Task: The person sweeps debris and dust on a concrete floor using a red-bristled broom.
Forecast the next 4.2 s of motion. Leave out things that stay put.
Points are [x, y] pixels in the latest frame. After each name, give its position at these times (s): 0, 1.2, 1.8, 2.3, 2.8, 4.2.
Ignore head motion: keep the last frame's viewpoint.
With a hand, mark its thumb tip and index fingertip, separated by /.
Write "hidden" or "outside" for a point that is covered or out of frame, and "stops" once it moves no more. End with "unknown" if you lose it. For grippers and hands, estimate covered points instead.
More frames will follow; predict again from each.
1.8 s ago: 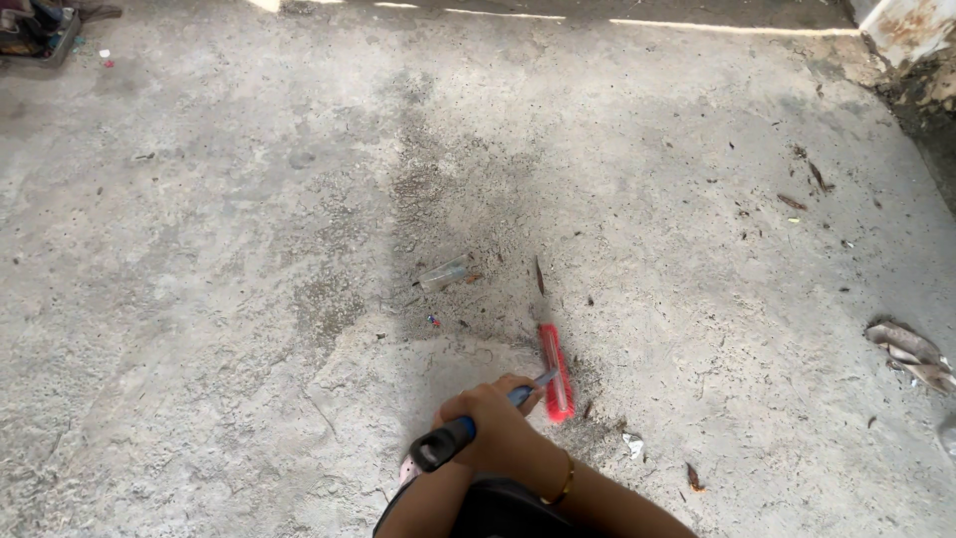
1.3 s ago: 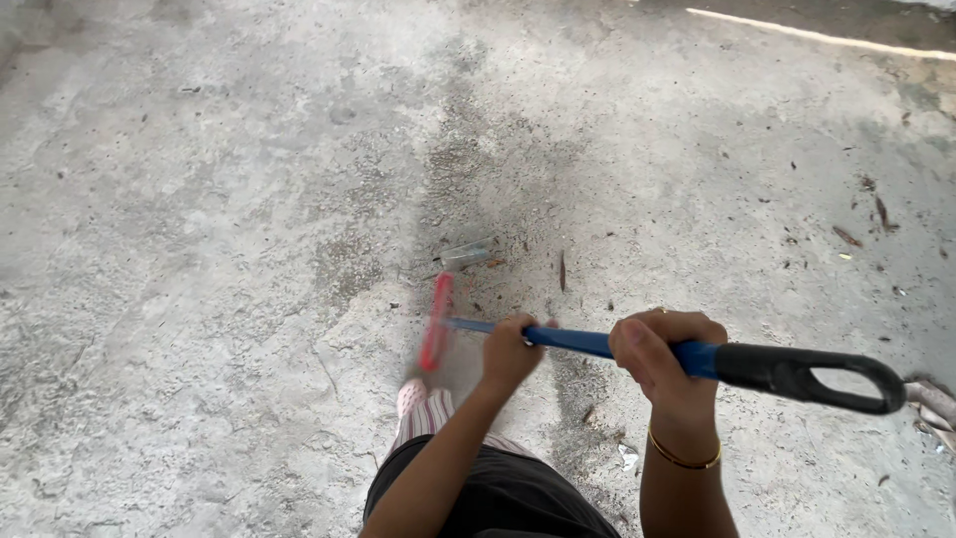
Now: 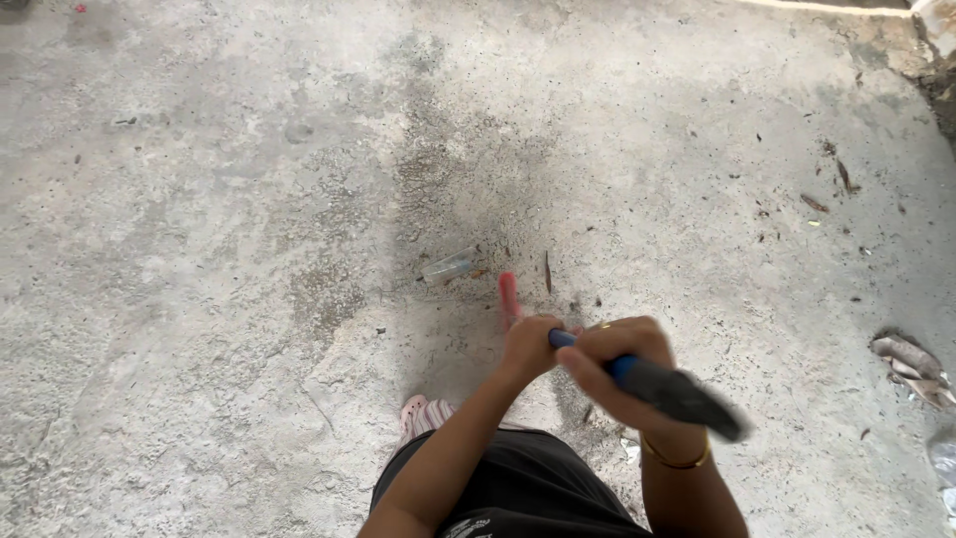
red-bristled broom with blue handle: [562, 341] [544, 357] [518, 337] [536, 360] [574, 358] [541, 325]
left hand: [571, 343]/[564, 340] [562, 350]/[564, 345] [487, 339]/[484, 331] [543, 366]/[548, 360] [582, 355]/[578, 353] [503, 337]/[513, 348]
right hand: [564, 358]/[603, 387] [505, 387]/[531, 389] [576, 310]/[604, 350] [527, 373]/[549, 401] [561, 358]/[584, 377] [502, 330]/[526, 337]

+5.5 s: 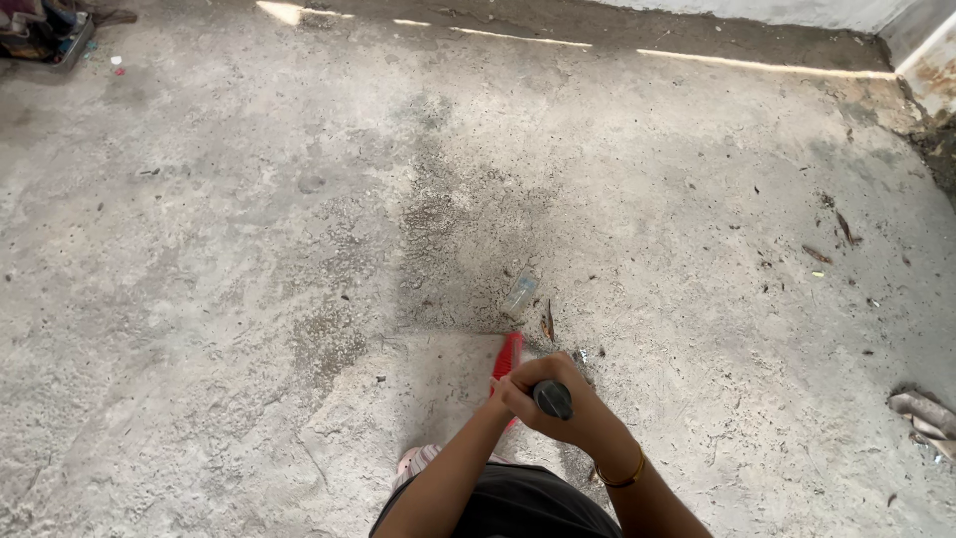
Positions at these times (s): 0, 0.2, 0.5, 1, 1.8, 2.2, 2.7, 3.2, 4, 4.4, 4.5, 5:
red-bristled broom with blue handle: [529, 384] [541, 389] [552, 378] [492, 383] [569, 410] [591, 384] [499, 358] [540, 378] [517, 362] [516, 374] [537, 392] [591, 375]
small clear plastic bottle with blue label: [520, 294] [520, 294] [520, 294] [520, 294] [554, 322] [543, 311] stops
left hand: [550, 377]/[549, 381] [551, 373]/[553, 380] [568, 368]/[556, 372] [478, 368]/[463, 378] [585, 402]/[583, 395] [595, 382]/[581, 393] [474, 365]/[474, 359] [550, 374]/[549, 367] [492, 370]/[485, 367] [522, 383]/[516, 377] [542, 384]/[537, 382] [589, 370]/[581, 375]
right hand: [504, 387]/[526, 406] [500, 395]/[526, 405] [553, 393]/[584, 409] [571, 380]/[578, 414] [544, 406]/[557, 419] [579, 383]/[597, 417] [555, 329]/[570, 372] [521, 366]/[530, 383] [573, 336]/[593, 377] [528, 376]/[542, 399] [514, 388]/[526, 392] [566, 370]/[569, 391]

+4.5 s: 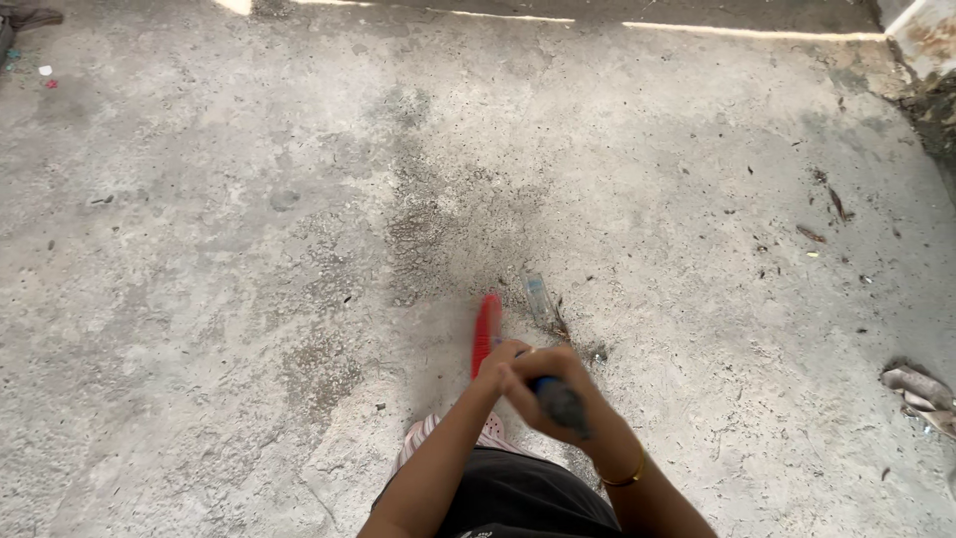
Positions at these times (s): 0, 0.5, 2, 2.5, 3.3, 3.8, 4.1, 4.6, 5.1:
red-bristled broom with blue handle: [529, 374] [581, 354] [535, 346] [495, 354] [531, 355] [545, 341] [543, 332] [469, 316] [519, 347]
left hand: [535, 365]/[530, 363] [580, 349]/[572, 354] [537, 340]/[523, 352] [490, 365]/[485, 360] [551, 343]/[550, 333] [561, 341]/[556, 323] [557, 334]/[549, 336] [447, 315]/[444, 317] [531, 340]/[519, 347]
right hand: [505, 373]/[517, 376] [555, 352]/[559, 373] [549, 335]/[573, 367] [516, 337]/[538, 370] [490, 355]/[514, 375] [507, 352]/[524, 357] [543, 346]/[556, 351] [520, 294]/[534, 330] [519, 342]/[534, 373]

